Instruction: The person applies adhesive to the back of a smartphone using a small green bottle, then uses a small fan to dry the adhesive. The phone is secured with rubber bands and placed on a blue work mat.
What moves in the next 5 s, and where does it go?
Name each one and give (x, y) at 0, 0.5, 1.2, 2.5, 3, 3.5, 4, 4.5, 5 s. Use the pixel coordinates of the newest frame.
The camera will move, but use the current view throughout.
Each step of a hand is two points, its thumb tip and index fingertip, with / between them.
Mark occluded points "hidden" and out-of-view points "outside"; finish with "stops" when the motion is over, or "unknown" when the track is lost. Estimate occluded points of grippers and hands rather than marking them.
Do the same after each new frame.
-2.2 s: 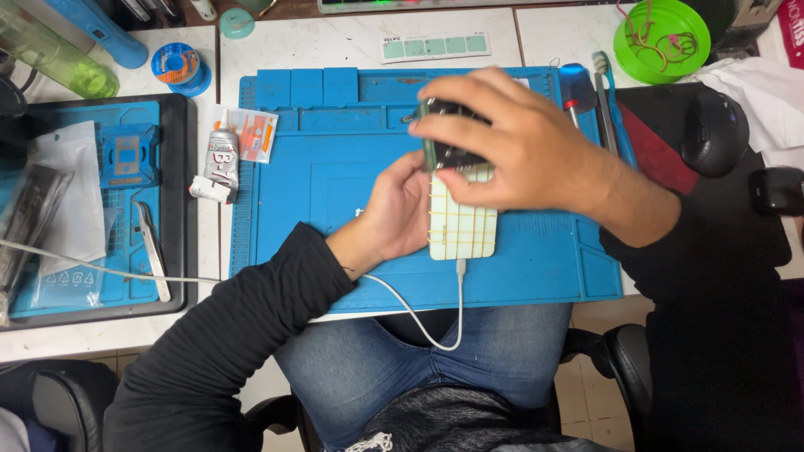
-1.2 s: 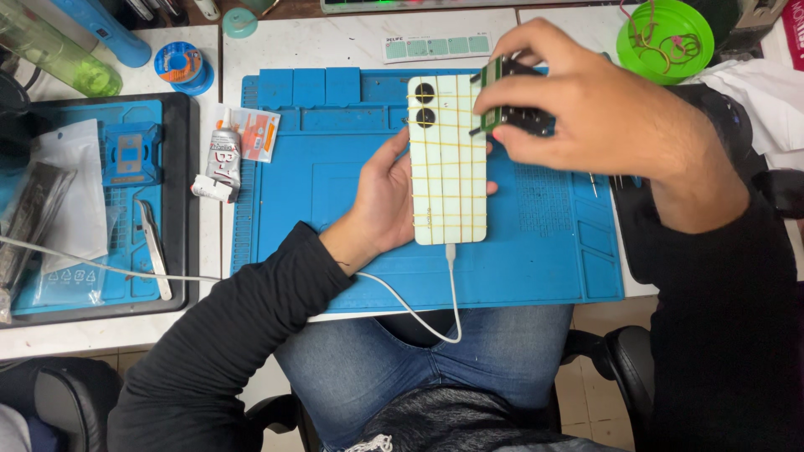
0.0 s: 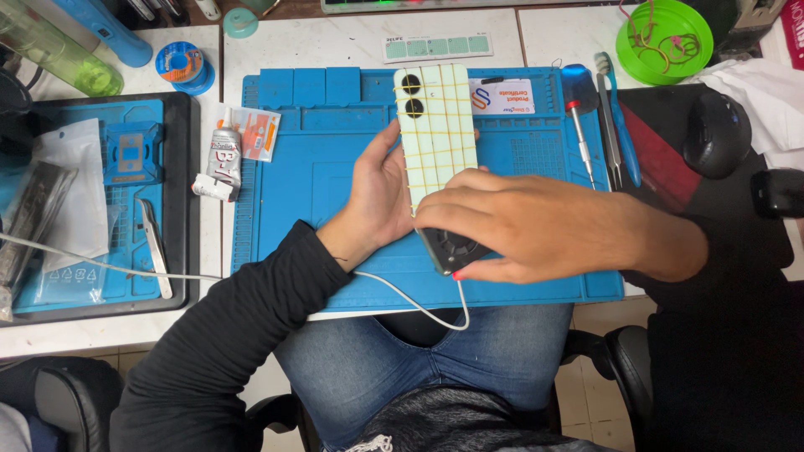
pale smartphone wrapped in rubber bands: (437, 148) (462, 101) (457, 175) (457, 238) stops
small black fan on green board: (455, 239) (443, 188) (475, 85) (469, 147) (474, 151) (447, 166) (484, 134) (532, 178) (517, 269)
white charging cable: (381, 280) (382, 280) (383, 281) (416, 359) (363, 350) stops
left hand: (397, 120)/(464, 123) (414, 137)/(463, 144) (418, 140)/(476, 150) (401, 366)/(415, 338) (379, 290)/(374, 282) (365, 0)/(354, 6) (347, 12)/(340, 17) stops
right hand: (460, 284)/(425, 223) (435, 240)/(412, 161) (452, 128)/(463, 48) (459, 163)/(446, 120) (458, 179)/(447, 124) (432, 200)/(426, 146) (463, 161)/(460, 110) (523, 217)/(497, 183) (546, 322)/(499, 287)

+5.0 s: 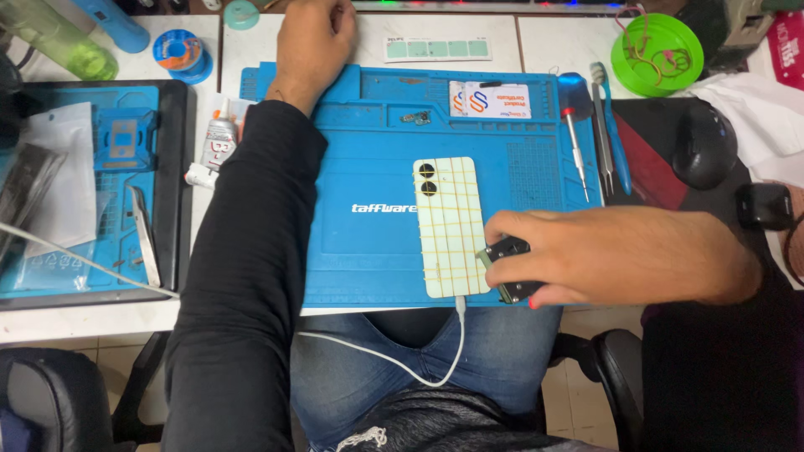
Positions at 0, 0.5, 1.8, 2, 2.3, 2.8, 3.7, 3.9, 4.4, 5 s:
small black fan on green board: (511, 267) (446, 285) (484, 127) (499, 160) (507, 223) (495, 282) (424, 204) (423, 162) (451, 129) (498, 166)
left hand: (350, 9)/(345, 12) (352, 12)/(346, 16) (351, 16)/(339, 30) (351, 16)/(341, 31) (351, 17)/(342, 27) (352, 16)/(345, 18) (352, 17)/(345, 21) (352, 15)/(345, 18) (352, 16)/(344, 22) (352, 17)/(343, 26)
right hand: (537, 321)/(493, 286) (468, 331)/(424, 310) (480, 160)/(461, 145) (491, 195)/(472, 177) (514, 261)/(487, 246) (520, 322)/(480, 299) (422, 238)/(392, 220) (419, 197)/(390, 181) (441, 162)/(430, 148) (497, 210)/(464, 184)

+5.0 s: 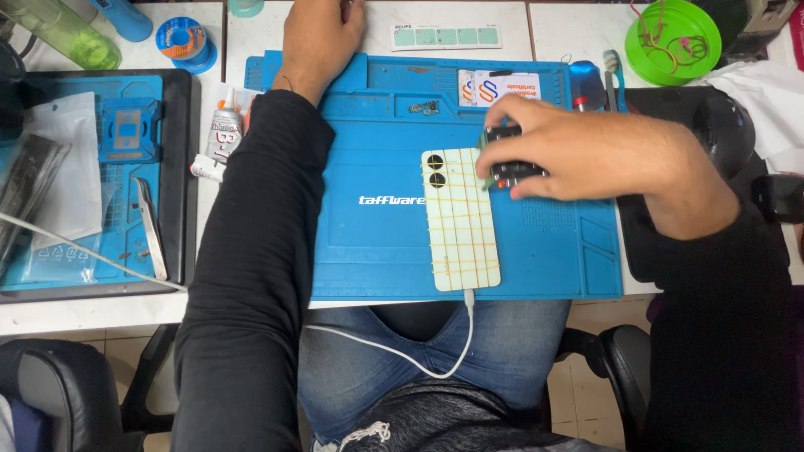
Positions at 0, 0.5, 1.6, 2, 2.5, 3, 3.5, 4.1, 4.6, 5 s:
small black fan on green board: (511, 157) (497, 236) (424, 178) (460, 131) (510, 185) (497, 276) (447, 257) (444, 142) (494, 131) (506, 208)
right hand: (509, 202)/(476, 175) (523, 291)/(478, 261) (415, 214)/(399, 165) (450, 168)/(435, 117) (507, 223)/(472, 184) (514, 313)/(471, 277) (454, 292)/(418, 258) (435, 177)/(414, 138) (487, 166)/(466, 147) (518, 256)/(473, 232)

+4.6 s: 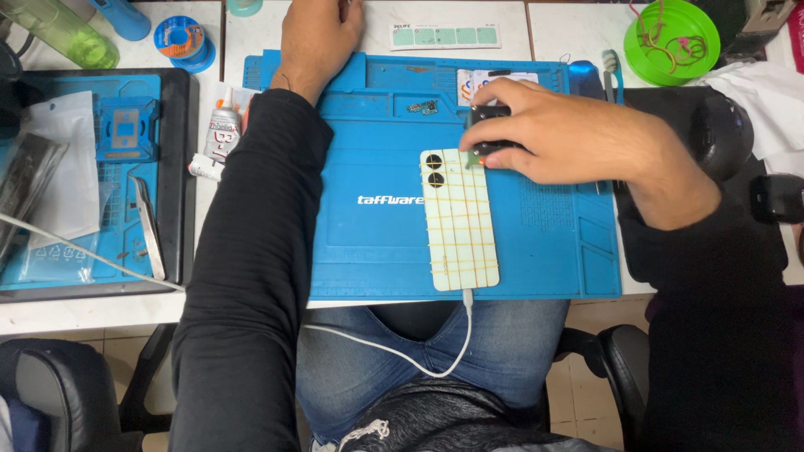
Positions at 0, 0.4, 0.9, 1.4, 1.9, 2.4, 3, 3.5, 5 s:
small black fan on green board: (492, 131) (504, 208) (473, 283) (416, 233) (454, 123) (505, 181) (460, 276) (425, 204) (509, 219)
right hand: (485, 166)/(465, 146) (516, 256)/(471, 232) (501, 326)/(452, 304) (425, 274)/(392, 254) (450, 158)/(428, 130) (500, 218)/(468, 188) (483, 319)/(446, 297) (432, 241)/(405, 233) (514, 257)/(484, 231)

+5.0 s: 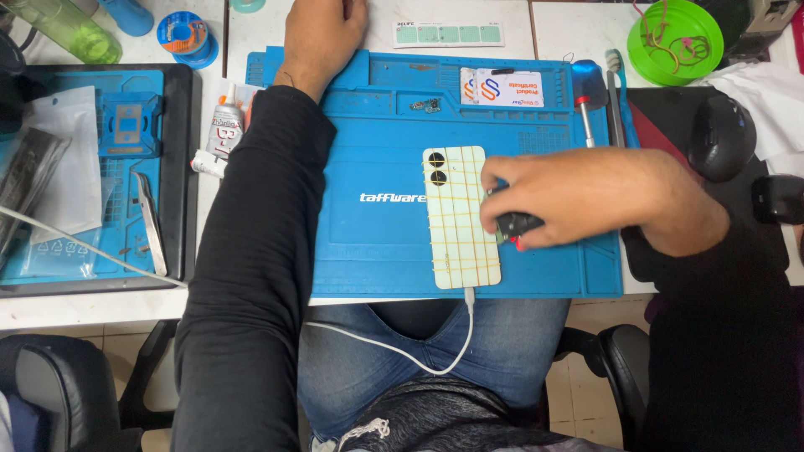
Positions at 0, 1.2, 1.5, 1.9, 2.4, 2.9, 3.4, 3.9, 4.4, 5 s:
small black fan on green board: (513, 217) (436, 179) (442, 137) (491, 129) (505, 210) (501, 273) (452, 279) (437, 146) (484, 126) (518, 211)
right hand: (517, 255)/(487, 229) (424, 219)/(405, 156) (426, 172)/(415, 110) (476, 164)/(457, 128) (504, 250)/(472, 217) (512, 311)/(476, 278) (458, 314)/(413, 276) (424, 179)/(402, 138) (468, 158)/(452, 127) (515, 250)/(482, 222)

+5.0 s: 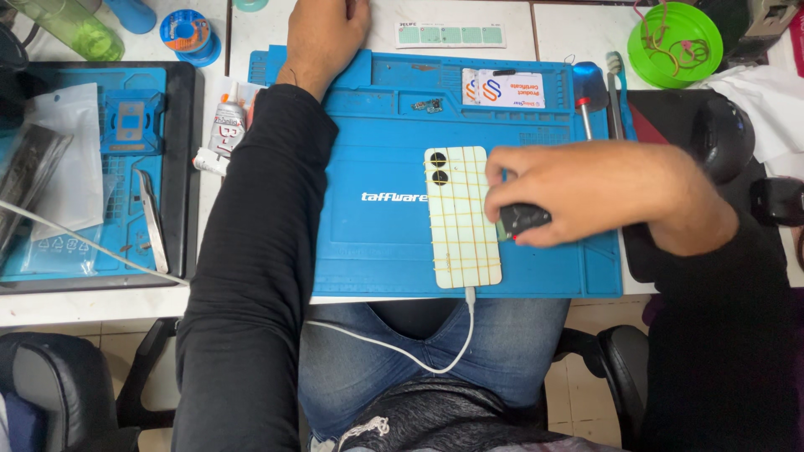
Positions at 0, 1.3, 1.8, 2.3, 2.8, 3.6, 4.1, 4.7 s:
small black fan on green board: (520, 211) (444, 136) (497, 125) (497, 221) (468, 264) (470, 112) (520, 177) (458, 261)
right hand: (517, 249)/(485, 221) (433, 170)/(422, 115) (482, 152)/(469, 137) (502, 268)/(469, 244) (481, 312)/(448, 286) (462, 149)/(444, 127) (513, 214)/(491, 189) (480, 303)/(444, 285)

